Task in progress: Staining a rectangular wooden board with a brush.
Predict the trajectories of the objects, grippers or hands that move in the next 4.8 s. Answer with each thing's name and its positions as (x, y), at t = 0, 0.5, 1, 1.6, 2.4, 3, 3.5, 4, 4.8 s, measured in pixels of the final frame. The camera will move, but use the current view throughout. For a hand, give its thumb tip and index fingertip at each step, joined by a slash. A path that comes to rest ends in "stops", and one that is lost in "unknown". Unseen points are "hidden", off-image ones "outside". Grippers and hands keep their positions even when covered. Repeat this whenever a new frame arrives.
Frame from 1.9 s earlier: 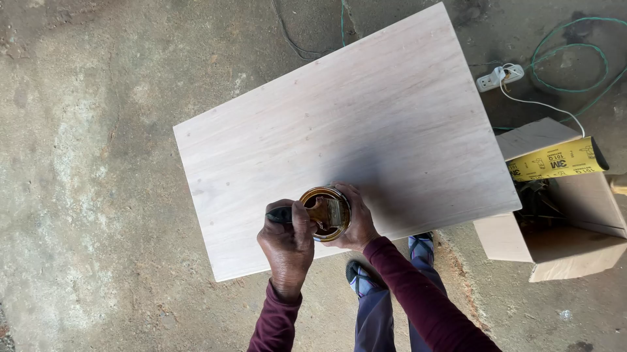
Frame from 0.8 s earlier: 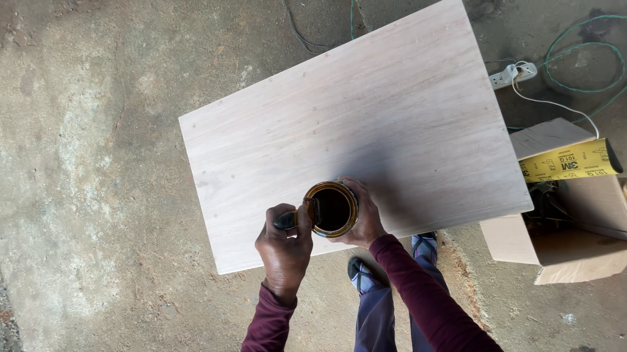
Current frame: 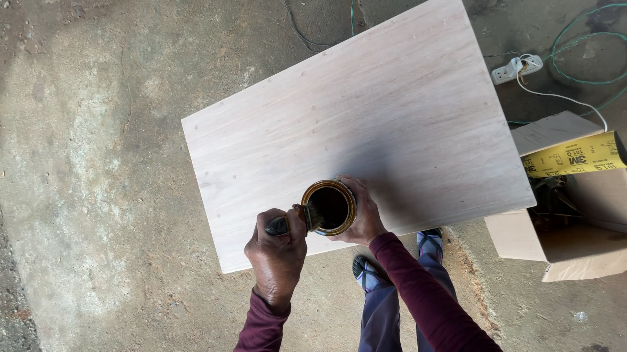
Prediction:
paintbrush with black and yellow handle: (297, 219) (296, 223) (319, 219) (312, 215) (309, 217) (313, 230) (309, 238) (264, 227) (436, 214)
green and yellow can of wood stain: (328, 207) (328, 209) (328, 208) (328, 208) (327, 208) (329, 207) (331, 207) (331, 205) (574, 218)
left hand: (297, 212)/(286, 216) (291, 215)/(280, 218) (317, 220)/(312, 217) (298, 214)/(295, 212) (307, 216)/(302, 214) (311, 233)/(304, 233) (308, 245)/(298, 244) (259, 226)/(252, 226) (435, 221)/(431, 214)
right hand: (323, 233)/(344, 181) (322, 235)/(343, 182) (323, 234)/(342, 181) (323, 235)/(343, 181) (322, 234)/(342, 181) (326, 234)/(344, 180) (325, 234)/(345, 181) (327, 231)/(346, 179) (538, 243)/(609, 211)

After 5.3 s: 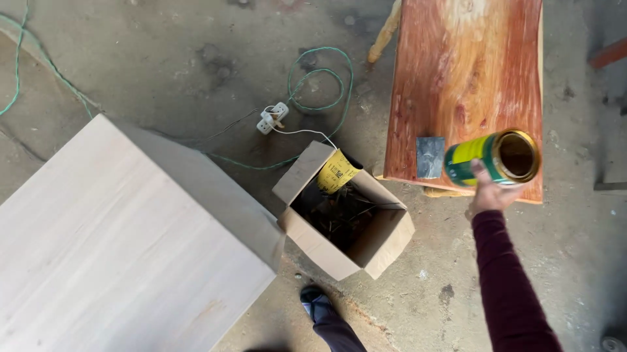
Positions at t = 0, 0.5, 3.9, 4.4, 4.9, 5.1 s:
paintbrush with black and yellow handle: (196, 342) (202, 343) outside outside (189, 351) outside
right hand: (472, 161)/(521, 150) (382, 216)/(392, 199) unknown

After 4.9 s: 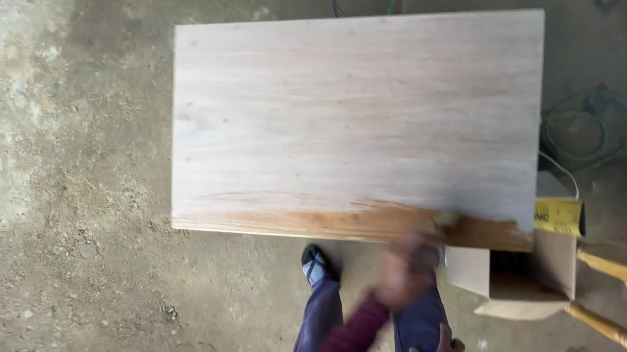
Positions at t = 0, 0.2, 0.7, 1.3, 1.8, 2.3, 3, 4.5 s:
paintbrush with black and yellow handle: (435, 240) (265, 214) (522, 244) (520, 233) (372, 231) (437, 227) (313, 197) (281, 208)
left hand: (433, 276)/(434, 243) (259, 218)/(259, 219) (519, 260)/(523, 247) (502, 243)/(508, 238) (381, 244)/(371, 228) (434, 229)/(433, 227) (320, 198)/(320, 199) (283, 214)/(276, 206)
right hand: (415, 345)/(445, 320) (416, 345)/(444, 319) (431, 330)/(462, 310) (436, 328)/(466, 309) (445, 335)/(465, 306) (447, 333)/(466, 307) (440, 334)/(460, 307) (430, 336)/(451, 309)

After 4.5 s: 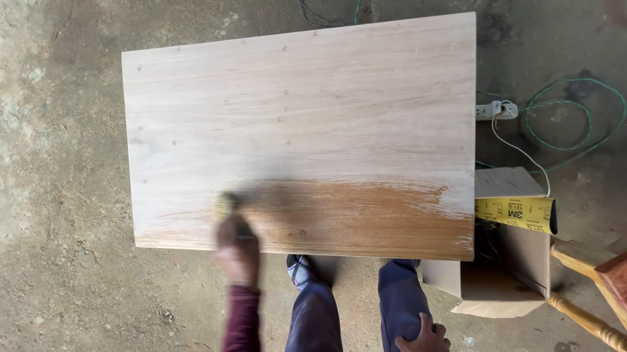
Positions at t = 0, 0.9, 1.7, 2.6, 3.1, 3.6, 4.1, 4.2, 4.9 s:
paintbrush with black and yellow handle: (232, 221) (296, 244) (270, 258) (373, 267) (261, 263) (467, 275) (429, 209) (471, 214) (451, 217)
left hand: (234, 227)/(227, 219) (279, 268)/(288, 248) (272, 287)/(274, 264) (361, 300)/(365, 269) (285, 272)/(279, 263) (457, 289)/(463, 273) (393, 225)/(412, 213) (424, 227)/(443, 217) (448, 214)/(449, 210)
right hand: (401, 340)/(425, 312) (387, 341)/(414, 314) (382, 345)/(410, 320) (385, 338)/(414, 317) (398, 338)/(421, 315) (430, 330)/(450, 311) (407, 334)/(429, 313) (402, 328)/(429, 313) (407, 341)/(426, 315)

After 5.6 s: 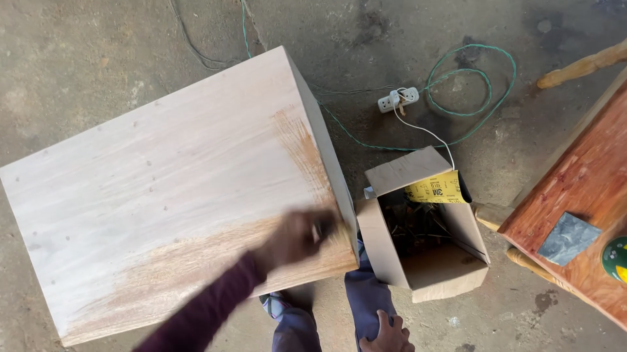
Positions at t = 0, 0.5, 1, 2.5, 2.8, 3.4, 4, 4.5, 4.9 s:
paintbrush with black and yellow handle: (331, 224) (316, 153) (303, 43) (286, 229) (211, 246) (362, 230) (260, 214) (139, 258) (279, 185)
left hand: (324, 236)/(341, 230) (321, 172)/(334, 152) (303, 51)/(304, 51) (299, 240)/(292, 225) (200, 254)/(203, 244) (348, 257)/(350, 229) (270, 215)/(262, 205) (136, 253)/(135, 256) (285, 192)/(280, 185)
right hand: (365, 343)/(381, 312) (369, 325)/(377, 304) (376, 319)/(375, 310) (366, 339)/(385, 307) (377, 336)/(404, 314) (541, 290)/(563, 289) unknown

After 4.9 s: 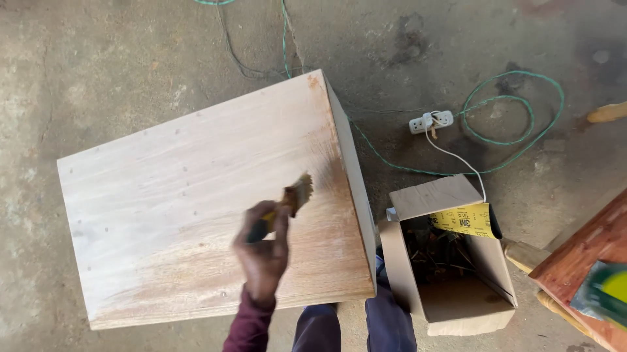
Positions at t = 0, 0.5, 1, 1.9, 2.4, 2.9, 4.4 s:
paintbrush with black and yellow handle: (282, 207) (179, 330) (235, 280) (227, 284) (219, 286) (192, 287) (206, 292)
green and yellow can of wood stain: hidden (315, 276) (231, 278) (244, 267) (244, 267) stops
left hand: (287, 214)/(283, 208) (175, 347)/(148, 336) (247, 279)/(233, 267) (237, 283)/(227, 276) (228, 278)/(221, 277) (198, 277)/(190, 279) (215, 292)/(204, 289)

